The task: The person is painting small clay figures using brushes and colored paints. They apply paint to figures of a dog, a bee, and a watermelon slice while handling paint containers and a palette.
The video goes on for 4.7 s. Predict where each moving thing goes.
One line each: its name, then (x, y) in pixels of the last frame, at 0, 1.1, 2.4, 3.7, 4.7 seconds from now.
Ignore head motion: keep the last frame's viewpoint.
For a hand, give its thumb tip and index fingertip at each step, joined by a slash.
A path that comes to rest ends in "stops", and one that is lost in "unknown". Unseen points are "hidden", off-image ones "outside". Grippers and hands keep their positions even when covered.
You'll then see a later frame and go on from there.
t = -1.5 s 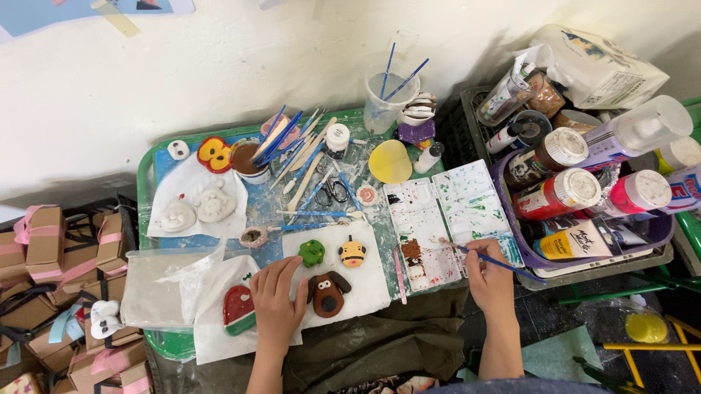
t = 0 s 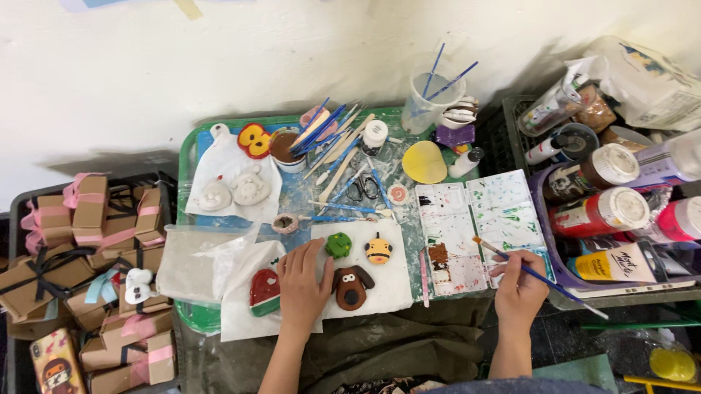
blue-handled paintbrush: (539, 277) (432, 261) (411, 271) (406, 262) (461, 256)
green clay turtle figure: (338, 245) (328, 248) (324, 254) (312, 260) (320, 252)
left hand: (330, 259)/(320, 240) (334, 261)/(317, 238) (333, 269)/(316, 244) (295, 257)/(323, 243) (310, 256)/(326, 250)
right hand: (512, 255)/(509, 253) (401, 258)/(401, 257) (382, 261)/(386, 256) (390, 262)/(391, 263) (439, 245)/(440, 246)

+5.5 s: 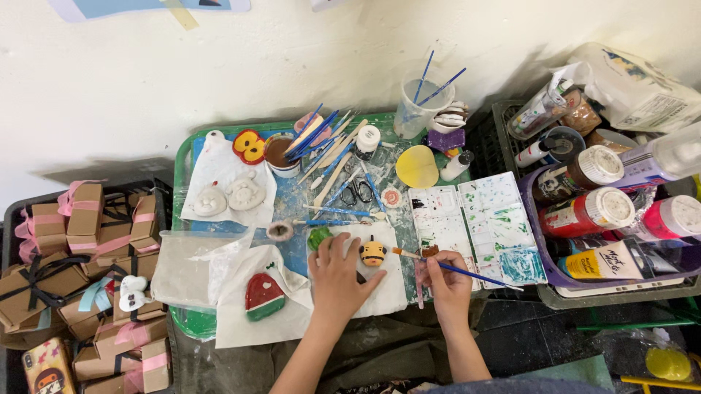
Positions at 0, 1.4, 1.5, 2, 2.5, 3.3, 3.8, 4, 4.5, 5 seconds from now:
blue-handled paintbrush: (456, 269) (440, 253) (442, 252) (444, 251) (430, 250) (432, 250) (434, 249) (435, 248) (448, 247) (439, 253)
left hand: (380, 270)/(353, 241) (329, 271)/(333, 269) (330, 270)/(334, 267) stops
right hand: (433, 261)/(435, 260) (410, 251)/(412, 248) (412, 250)/(413, 248) (419, 250)/(419, 247) (401, 250)/(403, 247) (406, 252)/(407, 249) (405, 251)/(406, 249) (406, 249)/(407, 249) (423, 247)/(424, 246) (407, 252)/(408, 249)

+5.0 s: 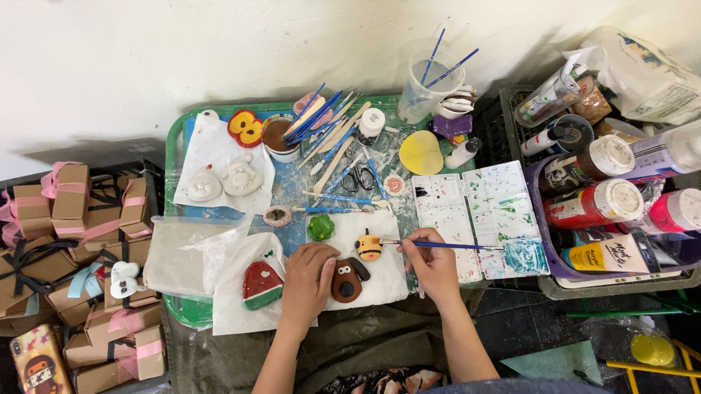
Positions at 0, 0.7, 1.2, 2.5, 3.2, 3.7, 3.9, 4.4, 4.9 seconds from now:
blue-handled paintbrush: (440, 244) (444, 245) (434, 258) (434, 224) (448, 191) (437, 239) (429, 241) (364, 256) (307, 258)
left hand: (332, 259)/(335, 254) (331, 259)/(334, 254) (332, 259)/(334, 253) (332, 259)/(334, 254) (332, 259)/(334, 253) (327, 261)/(330, 252) (304, 277)/(310, 265) (234, 275)/(220, 255) (264, 278)/(246, 256)
right hand: (407, 243)/(409, 240) (415, 234)/(414, 236) (395, 246)/(395, 245) (401, 237)/(395, 236) (416, 204)/(411, 204) (422, 234)/(418, 243) (415, 235)/(412, 245) (338, 255)/(338, 251) (272, 257)/(275, 249)

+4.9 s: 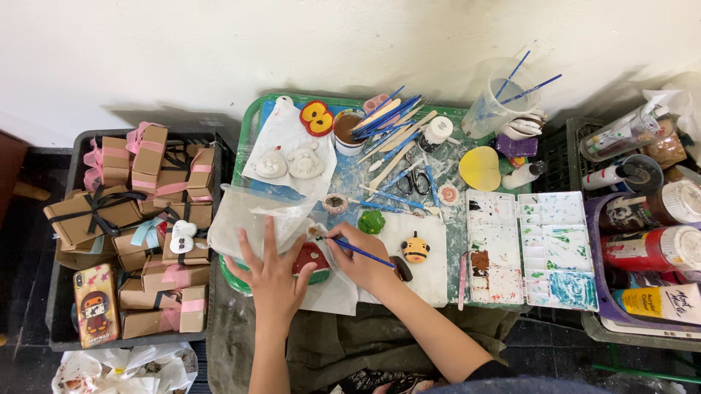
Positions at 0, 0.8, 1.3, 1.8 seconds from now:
blue-handled paintbrush: (359, 251) (354, 218) (492, 248) (579, 301)
left hand: (315, 262)/(302, 239) (315, 260)/(302, 240) (350, 274)/(340, 256) (397, 271)/(396, 243)
right hand: (327, 243)/(331, 237) (337, 221)/(344, 222) (462, 239)/(459, 235) (548, 277)/(548, 279)

